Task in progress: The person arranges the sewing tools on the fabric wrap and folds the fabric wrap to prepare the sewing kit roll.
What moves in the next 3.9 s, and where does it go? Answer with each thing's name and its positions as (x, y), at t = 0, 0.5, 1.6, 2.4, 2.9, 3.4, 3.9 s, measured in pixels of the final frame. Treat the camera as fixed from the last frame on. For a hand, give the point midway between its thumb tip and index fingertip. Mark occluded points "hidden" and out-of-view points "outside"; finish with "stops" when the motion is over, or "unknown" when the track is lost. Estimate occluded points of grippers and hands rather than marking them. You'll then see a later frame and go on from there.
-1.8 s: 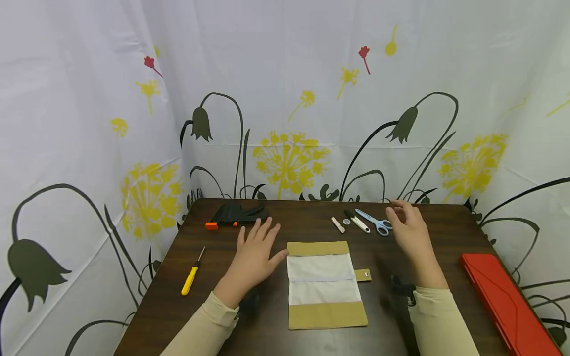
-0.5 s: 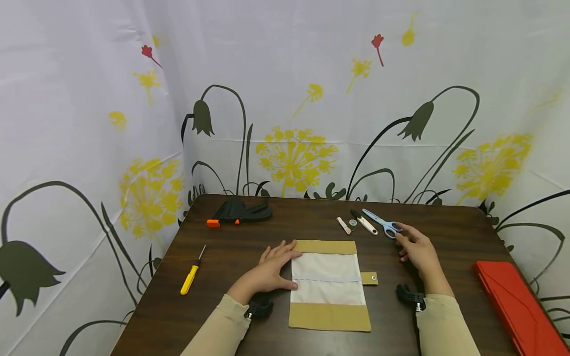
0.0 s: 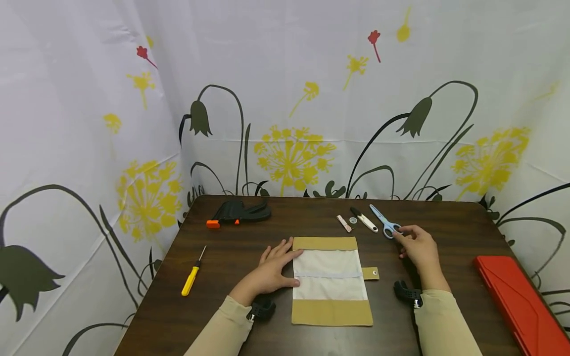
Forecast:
light blue scissors: (385, 223) (389, 225) (415, 218) (360, 232) (322, 241) (320, 245) (317, 249)
right hand: (382, 230) (386, 235) (410, 222) (357, 219) (321, 228) (314, 232) (314, 232)

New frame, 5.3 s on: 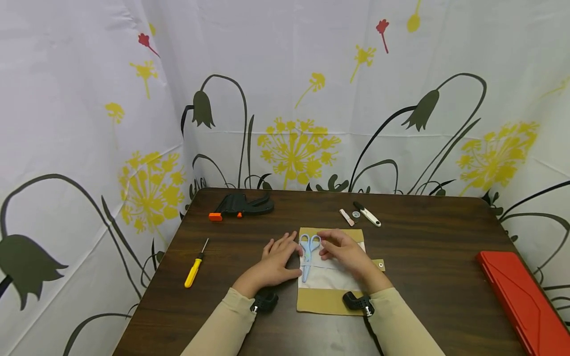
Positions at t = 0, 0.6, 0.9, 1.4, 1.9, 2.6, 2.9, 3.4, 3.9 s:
right hand: (308, 238) (307, 243) (308, 242) (309, 239) (344, 214) (355, 211) (354, 213) (353, 213) (351, 217)

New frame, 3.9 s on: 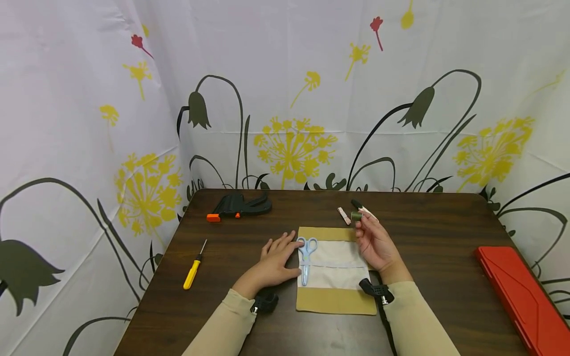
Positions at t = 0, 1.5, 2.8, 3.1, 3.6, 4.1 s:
green thread spool: (356, 217) (325, 245) (321, 255) stops
left hand: (291, 255) (305, 254) stops
right hand: (349, 215) (315, 243) (310, 254) stops

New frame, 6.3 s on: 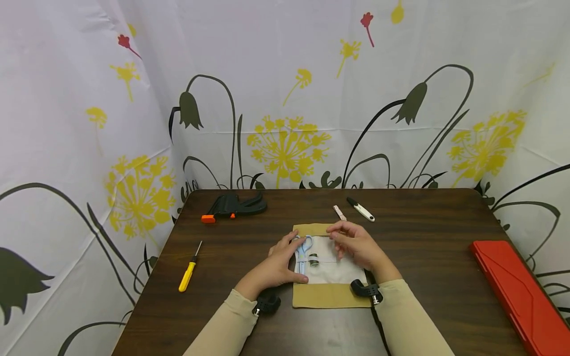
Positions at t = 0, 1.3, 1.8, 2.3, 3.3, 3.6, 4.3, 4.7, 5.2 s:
light blue scissors: (302, 256) (294, 248) stops
white thread snips with black cap: (362, 210) (362, 209) (367, 216) (367, 219) (329, 229) (327, 230) (327, 233) stops
tan and white fabric wrap: (329, 265) (320, 257) stops
right hand: (319, 233) (359, 220) (361, 221) (365, 223) (327, 211) (322, 219) (319, 222) stops

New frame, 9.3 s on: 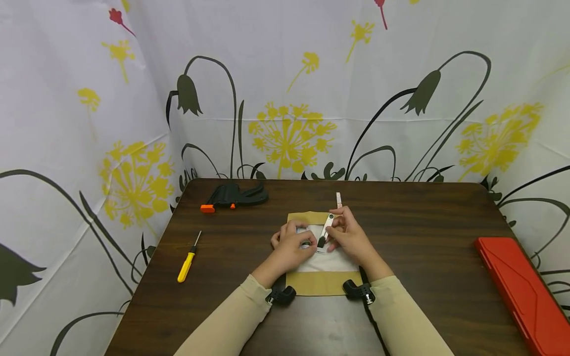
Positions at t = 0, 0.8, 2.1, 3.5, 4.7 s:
white thread snips with black cap: (326, 230) (328, 231) (329, 231) (319, 248) (320, 252)
right hand: (316, 219) (320, 218) (321, 217) (307, 233) (322, 213)

